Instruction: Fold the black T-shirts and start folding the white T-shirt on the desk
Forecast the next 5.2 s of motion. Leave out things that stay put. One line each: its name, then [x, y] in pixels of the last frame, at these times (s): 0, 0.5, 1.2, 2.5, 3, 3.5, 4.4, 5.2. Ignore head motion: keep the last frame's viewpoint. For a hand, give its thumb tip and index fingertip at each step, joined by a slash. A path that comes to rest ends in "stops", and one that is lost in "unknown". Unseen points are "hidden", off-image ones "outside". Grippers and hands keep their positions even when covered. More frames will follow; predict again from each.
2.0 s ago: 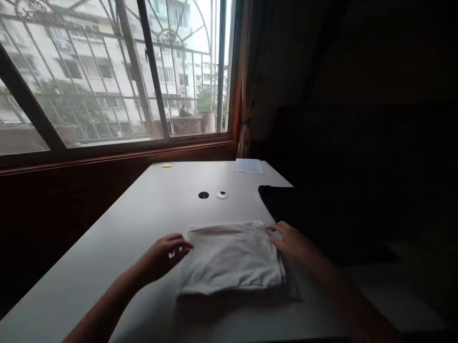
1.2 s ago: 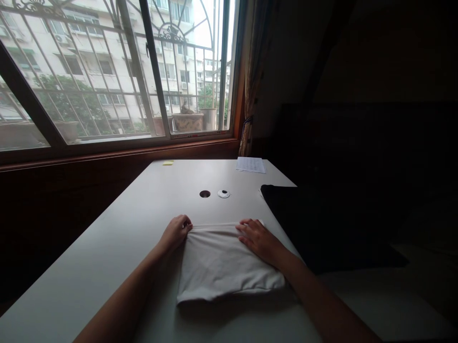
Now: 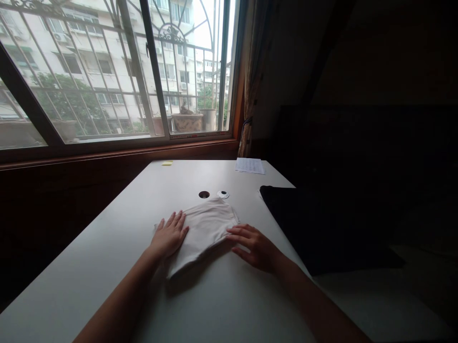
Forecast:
white T-shirt: [202, 233] [198, 235] [217, 247] [231, 252] [246, 251] [268, 237] [313, 221] [312, 218]
left hand: [188, 228]/[187, 216] [174, 224]/[171, 213] [185, 232]/[187, 225] [207, 217]/[201, 202] unknown
right hand: [235, 249]/[225, 236] [225, 260]/[215, 240] [243, 233]/[242, 221] [260, 262]/[257, 233] [285, 266]/[273, 244] [306, 240]/[294, 231] [357, 230]/[358, 220] [330, 203]/[326, 198]

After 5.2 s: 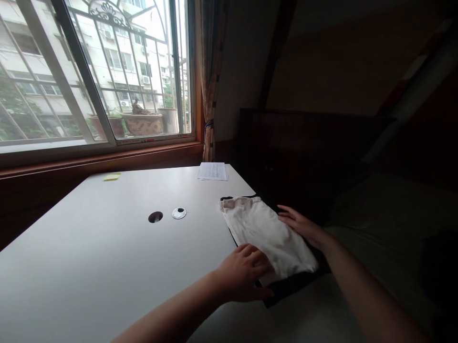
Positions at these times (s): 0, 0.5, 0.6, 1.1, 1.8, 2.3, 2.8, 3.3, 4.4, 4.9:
left hand: [274, 296]/[273, 271] [270, 293]/[276, 271] [269, 290]/[275, 271] [267, 284]/[275, 272] [272, 297]/[277, 283] [272, 305]/[272, 298] [271, 309]/[275, 302] [236, 317]/[249, 285] unknown
right hand: [280, 216]/[277, 208] [260, 205]/[259, 193] [259, 204]/[259, 193] [259, 200]/[258, 188] [239, 210]/[237, 200] [228, 214]/[227, 201] [247, 210]/[248, 200] [242, 223]/[239, 212] unknown

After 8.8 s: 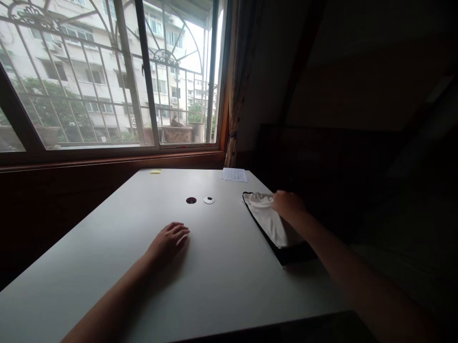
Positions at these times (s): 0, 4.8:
white T-shirt: [278, 219] [171, 252]
right hand: [274, 202]/[274, 204] [219, 216]/[220, 216]

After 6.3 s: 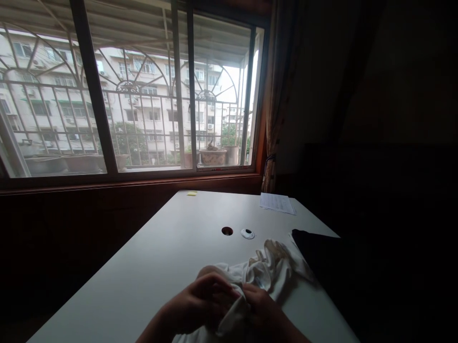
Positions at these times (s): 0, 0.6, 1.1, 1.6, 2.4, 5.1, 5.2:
white T-shirt: [240, 286] [244, 290] [237, 267] [239, 262] [230, 284] hidden [142, 260]
left hand: [221, 315]/[227, 288] [230, 295]/[236, 275] [217, 276]/[221, 262] [203, 262]/[191, 245] [204, 275]/[206, 279] unknown
right hand: [237, 307]/[231, 304] [256, 276]/[250, 272] [285, 261]/[277, 254] unknown

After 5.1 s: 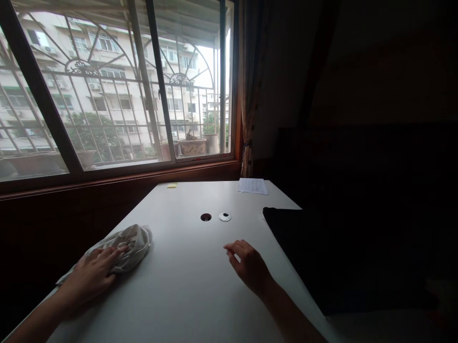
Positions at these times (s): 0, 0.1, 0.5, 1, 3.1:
white T-shirt: hidden [111, 258] [104, 264] stops
black T-shirt: [329, 254] [329, 254] [329, 254] [327, 257] [197, 278]
right hand: [232, 251]/[223, 249] [236, 247]/[228, 245] [266, 232]/[259, 223] [313, 251]/[309, 256] [229, 245]/[225, 247]

